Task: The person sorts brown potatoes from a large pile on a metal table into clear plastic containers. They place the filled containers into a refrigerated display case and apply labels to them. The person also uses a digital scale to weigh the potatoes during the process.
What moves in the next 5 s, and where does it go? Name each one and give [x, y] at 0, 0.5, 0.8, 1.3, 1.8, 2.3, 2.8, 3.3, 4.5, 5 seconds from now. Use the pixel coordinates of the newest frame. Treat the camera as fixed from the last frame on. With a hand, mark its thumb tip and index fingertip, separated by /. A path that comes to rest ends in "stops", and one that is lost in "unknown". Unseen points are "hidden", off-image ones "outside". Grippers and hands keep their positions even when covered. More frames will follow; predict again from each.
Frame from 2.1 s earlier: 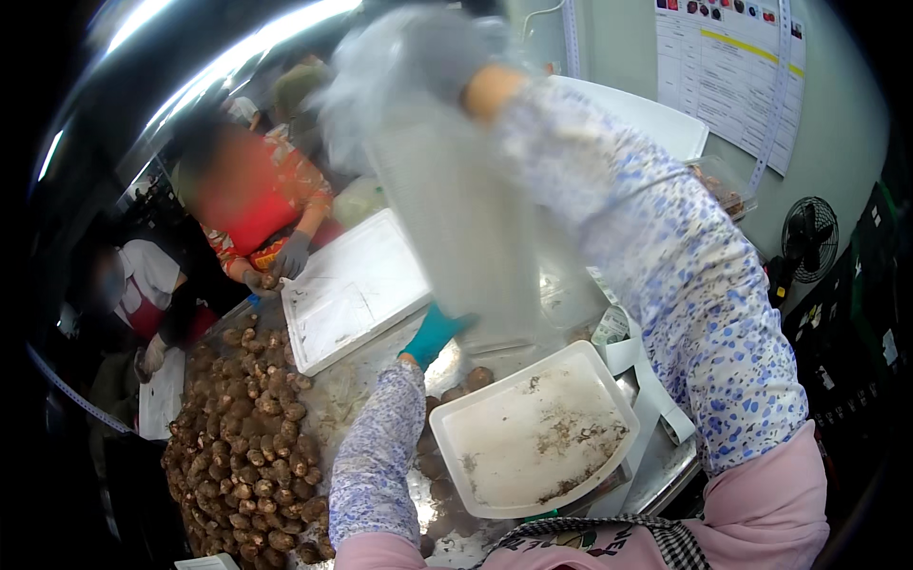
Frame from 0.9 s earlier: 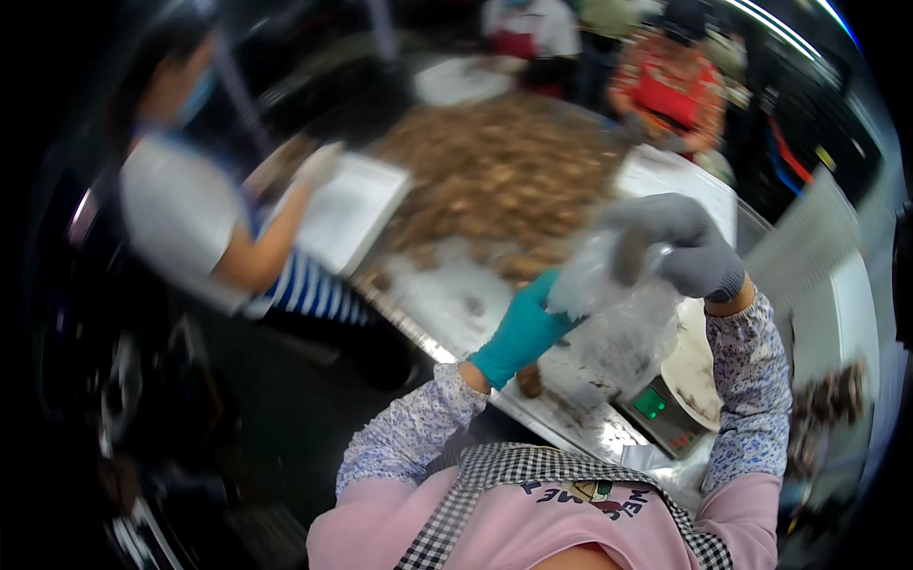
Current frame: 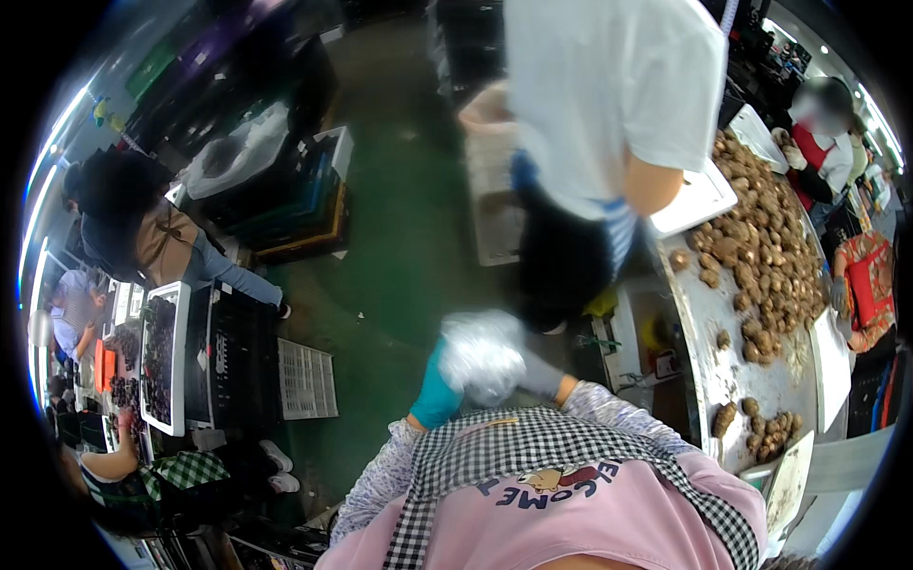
clear plastic bag: [482, 356] [457, 336] [489, 315] hidden hidden hidden hidden hidden hidden hidden
left hand: [475, 361]/[470, 335] [465, 372]/[471, 353] [438, 359]/[436, 348] [411, 392]/[414, 394] [375, 337]/[381, 334] [469, 338]/[478, 335] [635, 438]/[644, 437] [701, 401]/[719, 411] [685, 421]/[705, 397] [692, 413]/[705, 398]
right hand: [492, 366]/[479, 345] [464, 340]/[462, 344] [488, 300]/[488, 307] [491, 257]/[493, 260] [506, 363]/[505, 371] [511, 463]/[514, 464] [583, 541]/[581, 539] [704, 523]/[698, 517] unknown

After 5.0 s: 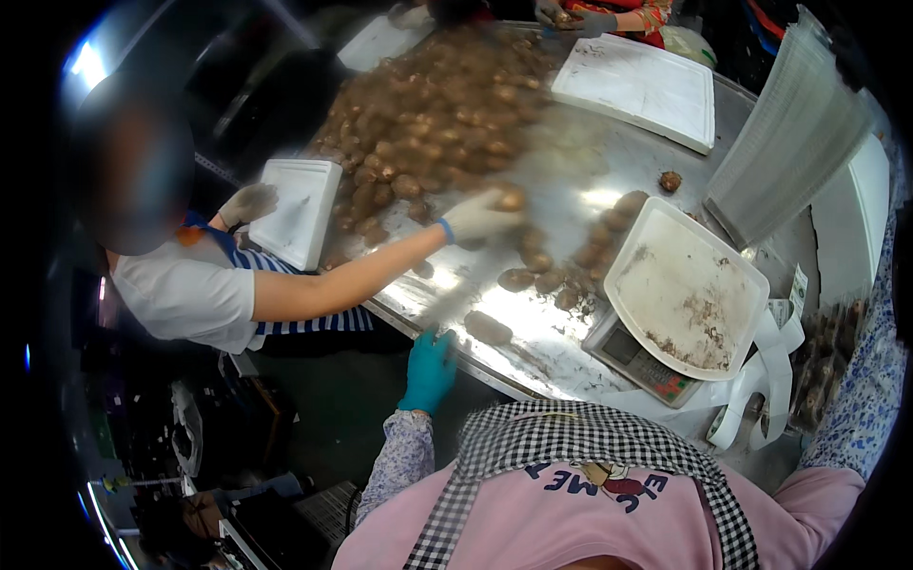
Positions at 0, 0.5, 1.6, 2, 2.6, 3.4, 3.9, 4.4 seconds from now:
large ridged brown potato: hidden [593, 144] [637, 141] [628, 137] [550, 243] [462, 284] [501, 321] [510, 337]
left hand: [453, 354]/[451, 332] [452, 332]/[452, 317] [626, 150]/[643, 135] [627, 159]/[624, 136] [557, 275]/[555, 234] [475, 299]/[477, 276] [505, 347]/[522, 301] [507, 344]/[529, 312]

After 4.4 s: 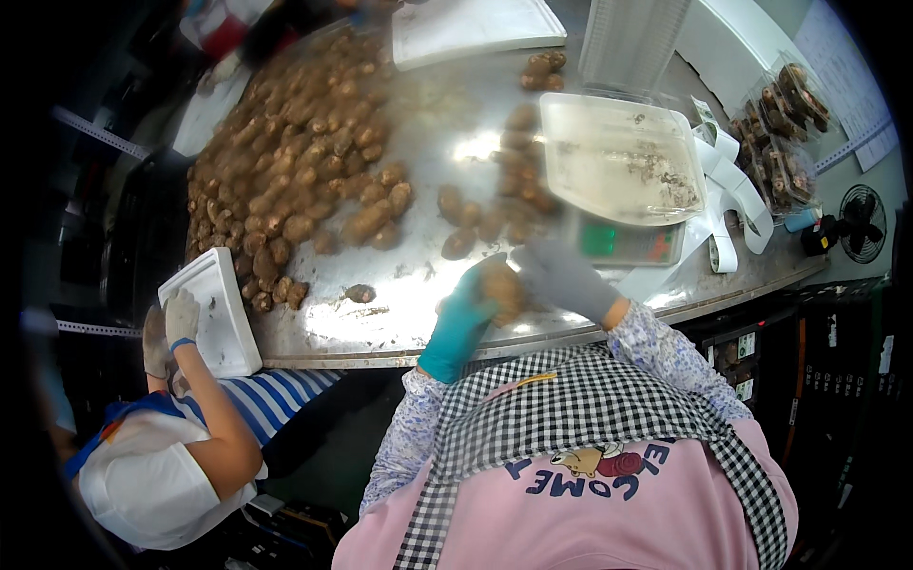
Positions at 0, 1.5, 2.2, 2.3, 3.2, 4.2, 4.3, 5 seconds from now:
large ridged brown potato: [501, 289] [659, 160] [652, 172] stops
long brown potato: [465, 306] [465, 306] [505, 288] [507, 287] [630, 181] stops
small oval brown potato: hidden hidden hidden hidden [447, 166] [471, 188] [475, 191] [502, 253]
left hand: [501, 300]/[496, 261] [454, 316]/[449, 274] [486, 292]/[522, 260] [487, 285]/[526, 261] [560, 286]/[562, 270] [480, 204]/[469, 176] [484, 208]/[472, 179] [517, 275]/[497, 240]
right hand: [515, 275]/[526, 266] [647, 176]/[669, 154] [537, 288]/[532, 245] [526, 298]/[521, 243] [672, 177]/[678, 172] [536, 232]/[536, 221] [534, 230]/[534, 218] [519, 249]/[517, 238]

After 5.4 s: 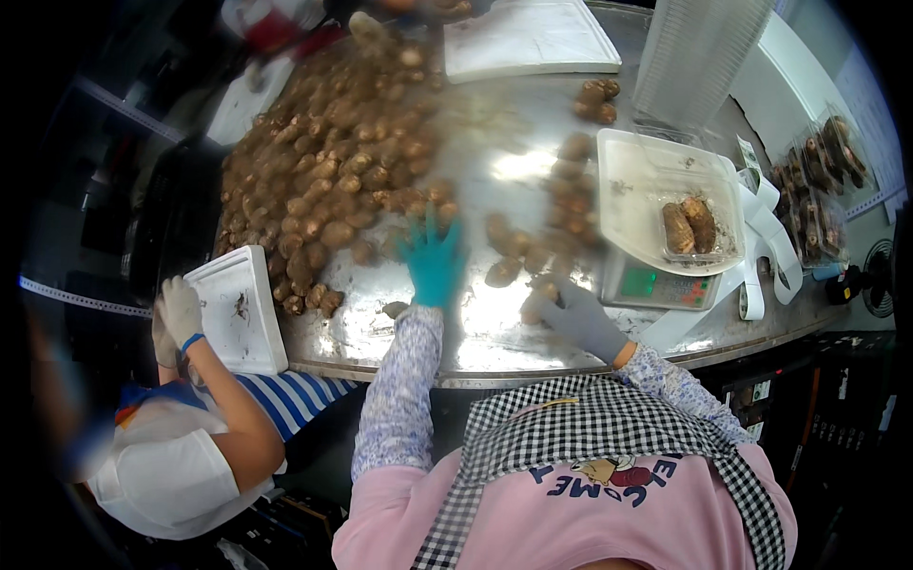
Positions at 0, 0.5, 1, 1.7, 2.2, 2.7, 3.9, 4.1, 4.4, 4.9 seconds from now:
small oval brown potato: [539, 302] [559, 286] [559, 292] [699, 216] hidden hidden hidden hidden hidden hidden
pale-tipped brown potato: hidden hidden hidden [512, 274] [543, 291] [529, 321] [534, 318] [534, 317] [558, 296] [546, 318]
left hand: [462, 242]/[462, 211] [374, 162]/[384, 132] [410, 180]/[397, 150] [524, 295]/[506, 255] [557, 310]/[538, 270] [537, 326]/[530, 300] [400, 296]/[392, 280] [375, 251]/[369, 236] [489, 281]/[486, 260] [550, 324]/[545, 302]
right hand: [539, 302]/[541, 288] [550, 294]/[560, 286] [551, 296]/[556, 288] [677, 213]/[686, 196] [589, 296]/[607, 274] [549, 319]/[548, 320] [531, 321]/[534, 315] [529, 322]/[532, 317] [555, 304]/[554, 291] [557, 315]/[556, 303]

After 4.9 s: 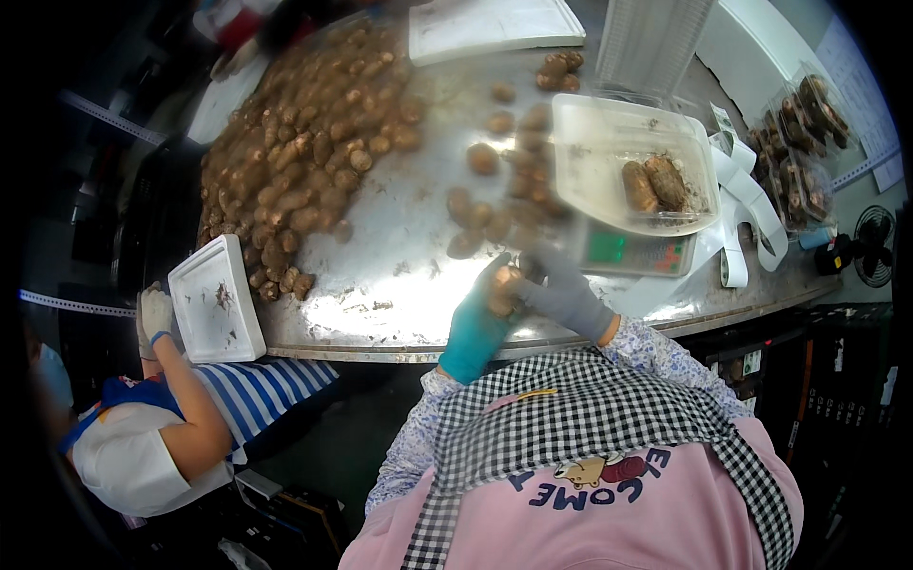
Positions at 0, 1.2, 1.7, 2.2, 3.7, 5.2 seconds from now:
left hand: [510, 292]/[506, 272] [467, 272]/[506, 266] [482, 273]/[500, 272] [472, 276]/[501, 279] [494, 290]/[505, 279] [503, 274]/[533, 274]
right hand: [513, 281]/[513, 270] [522, 289]/[525, 278] [528, 298]/[531, 292] [527, 299]/[535, 295] [515, 318]/[524, 322] [526, 287]/[526, 277]

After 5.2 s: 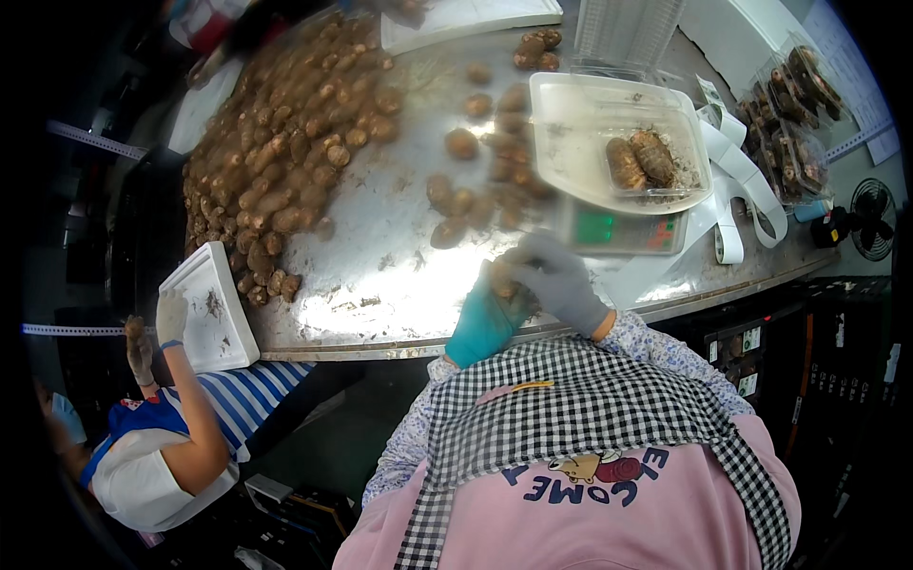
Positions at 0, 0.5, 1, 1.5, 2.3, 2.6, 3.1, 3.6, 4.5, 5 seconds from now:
pale-tipped brown potato: [504, 278] [498, 280] [623, 164] [675, 134] stops
oval brown potato: [448, 232] [448, 232] [448, 232] [448, 232] [496, 270] [497, 281] [484, 270] [486, 280] [695, 168] [690, 167]
left hand: [488, 262]/[519, 260] [480, 265]/[508, 279] [490, 268]/[514, 278] [444, 245]/[429, 228] [508, 287]/[500, 252] [489, 291]/[500, 263] [475, 272]/[495, 265] [484, 272]/[497, 262] [504, 262]/[517, 256] [486, 266]/[500, 261]
right hand: [511, 274]/[511, 264] [527, 264]/[531, 261] [608, 184]/[627, 150] [595, 212]/[598, 196] [503, 267]/[500, 256] [517, 256]/[527, 258] [510, 276]/[511, 284] [502, 299]/[516, 292] [692, 180]/[702, 178] [557, 268]/[548, 246]

